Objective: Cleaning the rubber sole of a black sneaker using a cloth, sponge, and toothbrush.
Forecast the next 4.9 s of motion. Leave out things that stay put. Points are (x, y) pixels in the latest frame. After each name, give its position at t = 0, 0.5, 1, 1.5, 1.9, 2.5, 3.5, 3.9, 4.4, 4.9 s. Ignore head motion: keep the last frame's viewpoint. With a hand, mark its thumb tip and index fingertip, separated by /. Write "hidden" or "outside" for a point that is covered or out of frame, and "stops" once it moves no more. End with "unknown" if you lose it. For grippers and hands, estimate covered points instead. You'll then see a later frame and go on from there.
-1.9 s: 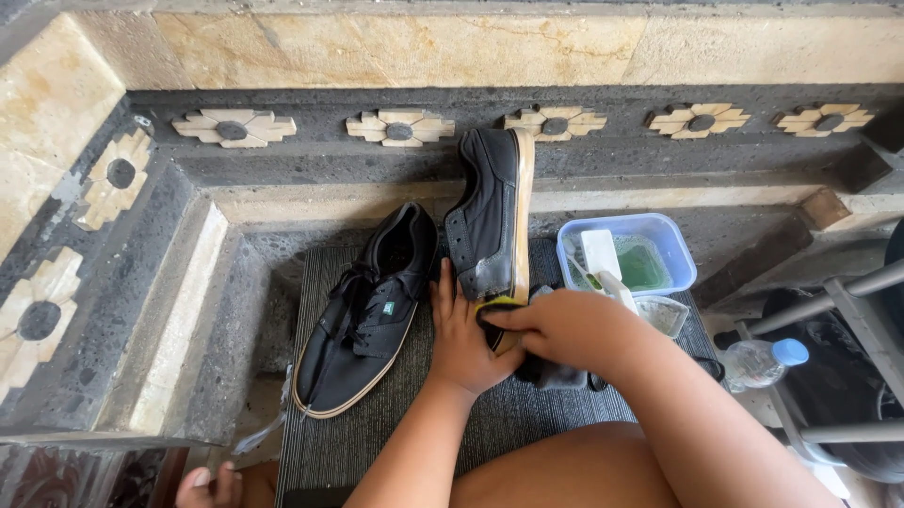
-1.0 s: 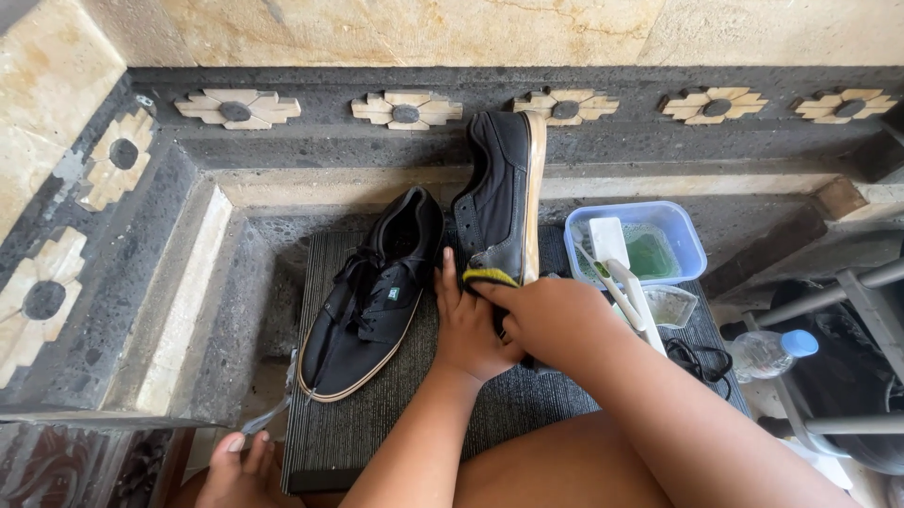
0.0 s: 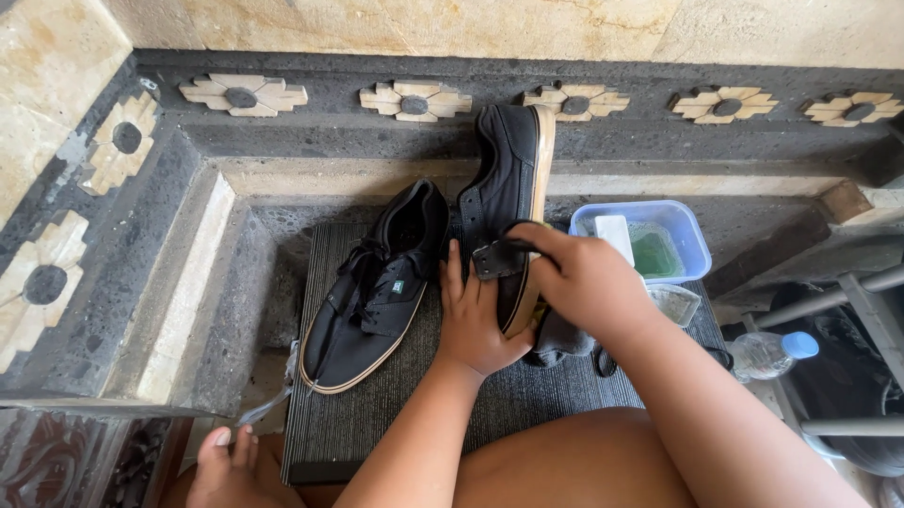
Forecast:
black sneaker without laces: (506, 206) (503, 206) (502, 207) (504, 206) (503, 207) (505, 209) (506, 200) (503, 216) (517, 184) (522, 183)
yellow and gray cloth: (557, 333) (553, 334) (501, 261) (490, 259) (495, 255) (567, 321) (561, 310) (558, 300) (558, 303) (559, 310)
right hand: (543, 263)/(513, 227) (532, 273)/(497, 237) (521, 279)/(493, 247) (501, 284)/(481, 257) (513, 283)/(482, 247) (546, 233)/(509, 214) (530, 226)/(491, 204) (516, 214)/(483, 190) (521, 215)/(490, 189) (513, 225)/(486, 200)

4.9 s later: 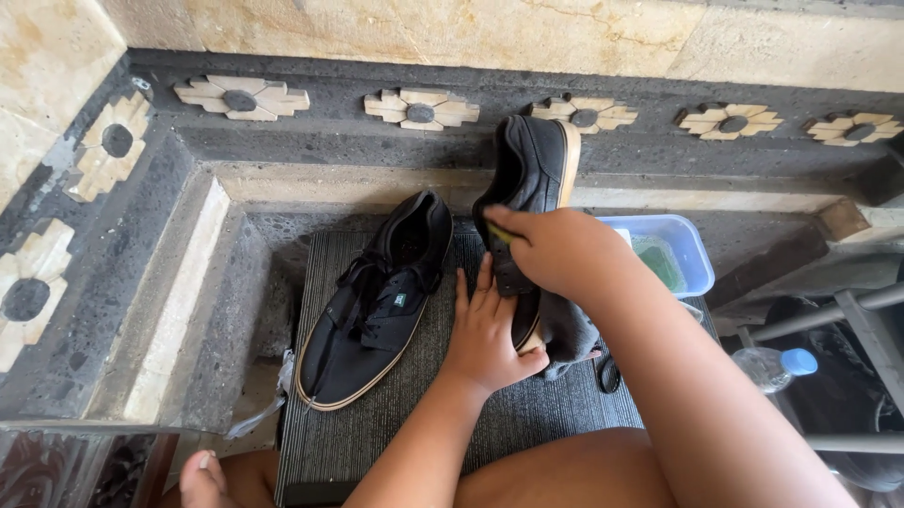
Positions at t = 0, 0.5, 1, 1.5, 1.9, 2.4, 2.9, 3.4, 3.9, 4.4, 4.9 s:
black sneaker without laces: (530, 195) (507, 223) (511, 213) (511, 214) (511, 215) (510, 224) stops
yellow and gray cloth: (568, 327) (569, 317) (564, 329) (564, 335) (566, 331) (565, 321) (565, 301) (570, 271) (575, 264) (575, 296) (573, 285)
left hand: (531, 352)/(524, 272) (531, 336)/(491, 254) (531, 315)/(505, 244) (546, 314)/(475, 226) (543, 318)/(500, 244) (537, 316)/(510, 252) (537, 316)/(518, 253) (545, 324)/(522, 250) (552, 317)/(523, 249) stops
right hand: (524, 239)/(494, 212) (570, 218)/(541, 172) (543, 259)/(495, 236) (548, 274)/(499, 250) (563, 242)/(521, 214) (568, 212)/(541, 160) (560, 189)/(535, 145) (551, 185)/(533, 140) (574, 157)/(527, 115) (559, 198)/(507, 166) (565, 182)/(504, 156)

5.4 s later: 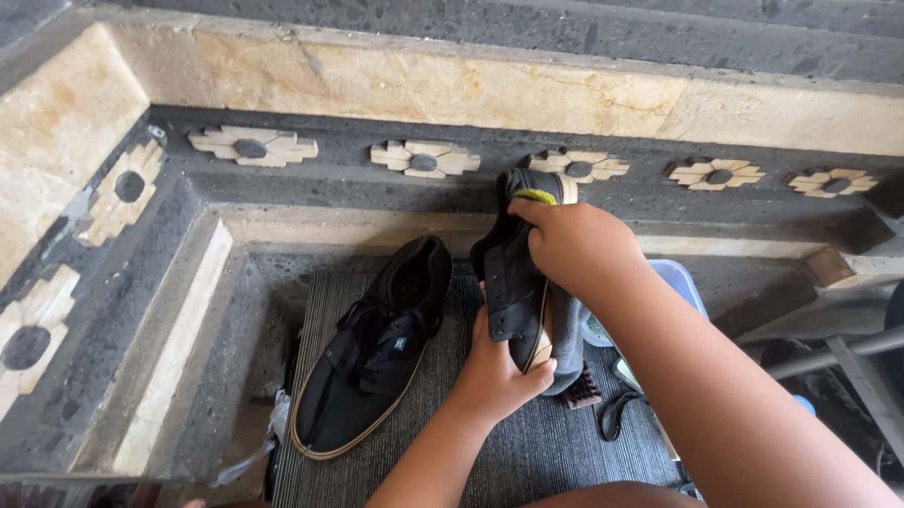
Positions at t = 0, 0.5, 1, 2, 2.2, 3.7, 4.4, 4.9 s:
black sneaker without laces: (514, 268) (513, 271) (513, 268) (455, 264) (456, 267) (510, 260) (481, 247) (478, 250)
yellow and gray cloth: (566, 325) (567, 335) (565, 367) (579, 299) (584, 300) (581, 366) (565, 368) (546, 380)
left hand: (549, 365)/(509, 285) (539, 370)/(518, 294) (534, 363)/(522, 306) (452, 355)/(435, 320) (506, 345)/(471, 294) (546, 361)/(528, 299) (528, 344)/(499, 292) (524, 353)/(507, 344)
right hand: (546, 230)/(514, 207) (547, 238)/(518, 219) (544, 275)/(517, 238) (533, 235)/(510, 166) (529, 240)/(508, 170) (569, 347)/(523, 357) (540, 332)/(517, 348) (514, 329)/(506, 335)

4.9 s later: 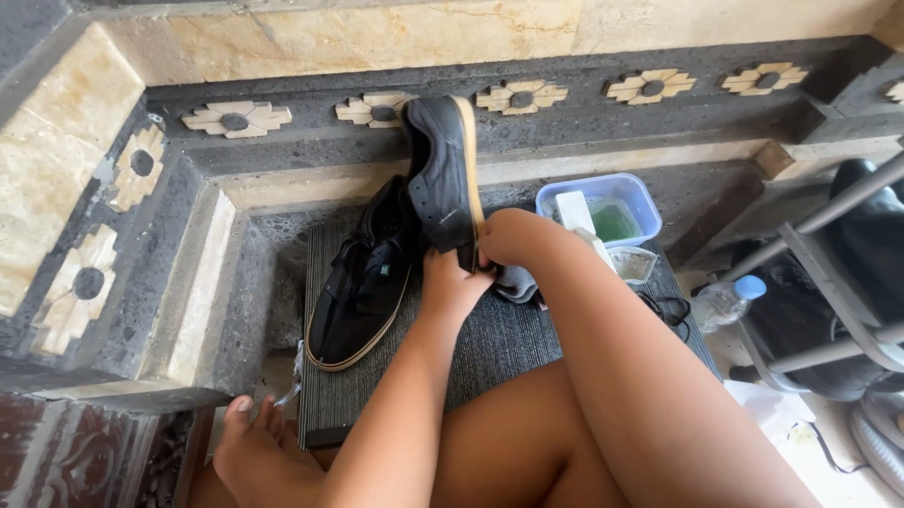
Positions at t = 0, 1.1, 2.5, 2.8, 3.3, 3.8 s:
black sneaker without laces: (445, 183) (444, 183) (466, 235) (464, 220) (454, 234) (459, 238)
yellow and gray cloth: (514, 282) (525, 270) (522, 283) (528, 268) (517, 272) (511, 263)
left hand: (498, 268)/(481, 260) (487, 267)/(463, 226) (469, 298)/(457, 265) (491, 258)/(469, 249) (442, 224)/(440, 210) (449, 227)/(448, 211)
right hand: (480, 242)/(478, 253) (497, 233)/(485, 259) (513, 238)/(504, 237) (542, 223)/(532, 229) (497, 264)/(494, 222) (489, 234)/(480, 225)

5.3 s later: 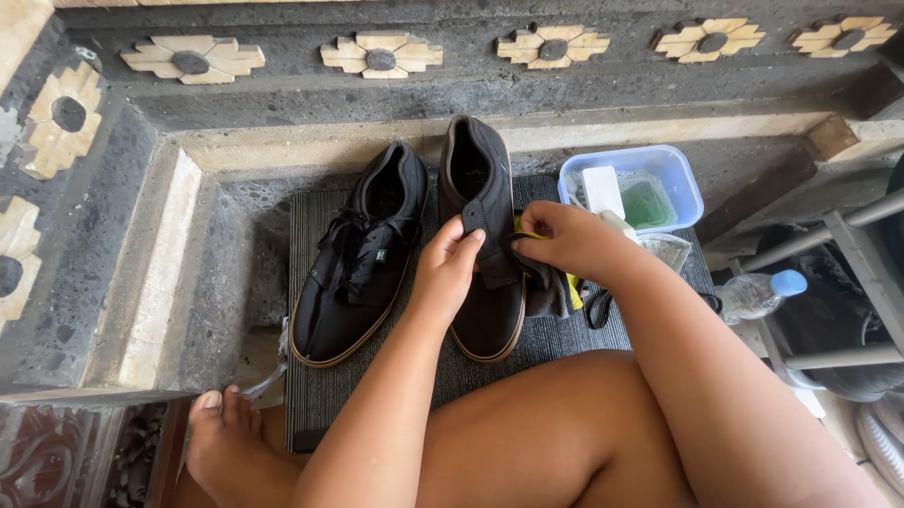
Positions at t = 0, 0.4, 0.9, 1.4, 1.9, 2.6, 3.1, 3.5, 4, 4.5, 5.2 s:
black sneaker without laces: (483, 240) (486, 238) (510, 153) (494, 165) (492, 178) (475, 181) (473, 178) (473, 176) (468, 175) (473, 193) (462, 199)
yellow and gray cloth: (548, 282) (545, 267) (553, 281) (549, 279) (517, 317) (529, 264) (530, 264) (532, 252) (525, 229) (516, 228) (507, 229)
left hand: (479, 236)/(482, 220) (479, 238)/(484, 227) (506, 180)/(501, 168) (516, 205)/(515, 181) (470, 188)/(460, 165) (503, 238)/(439, 193) (505, 241)/(442, 197) (505, 234)/(447, 199) (490, 231)/(453, 206) (481, 214)/(458, 192) (452, 206)/(448, 185)
right hand: (521, 248)/(533, 247) (539, 225)/(543, 200) (548, 219)/(523, 198) (546, 225)/(535, 225) (498, 334)/(501, 302) (488, 345)/(490, 341) (497, 344)/(495, 335) (505, 316)/(511, 315) (552, 207)/(540, 180) (499, 221)/(501, 190) (488, 219)/(486, 176)

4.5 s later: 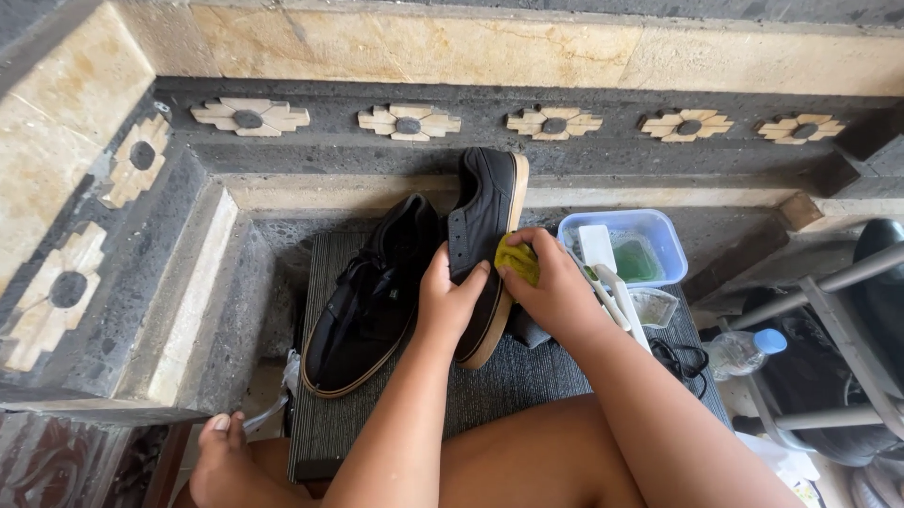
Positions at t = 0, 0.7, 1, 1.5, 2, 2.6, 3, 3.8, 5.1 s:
yellow and gray cloth: (521, 275) (512, 275) (498, 284) (520, 297) (526, 308) (520, 291) (532, 310) stops
white and green toothbrush: (593, 278) (593, 278) (593, 278) (593, 278) hidden hidden hidden (581, 264) (562, 208)
left hand: (491, 261)/(471, 241) (465, 252)/(462, 234) (464, 251)/(470, 235) (457, 250)/(455, 228) (449, 248)/(445, 229) (489, 256)/(460, 222) (496, 257)/(464, 221) stops
right hand: (507, 268)/(510, 241) (497, 266)/(497, 229) (480, 277)/(478, 266) (496, 256)/(493, 239) (511, 270)/(509, 259) (508, 230)/(512, 221) (522, 246)/(533, 236) (588, 278)/(586, 274) (570, 232)/(570, 199)

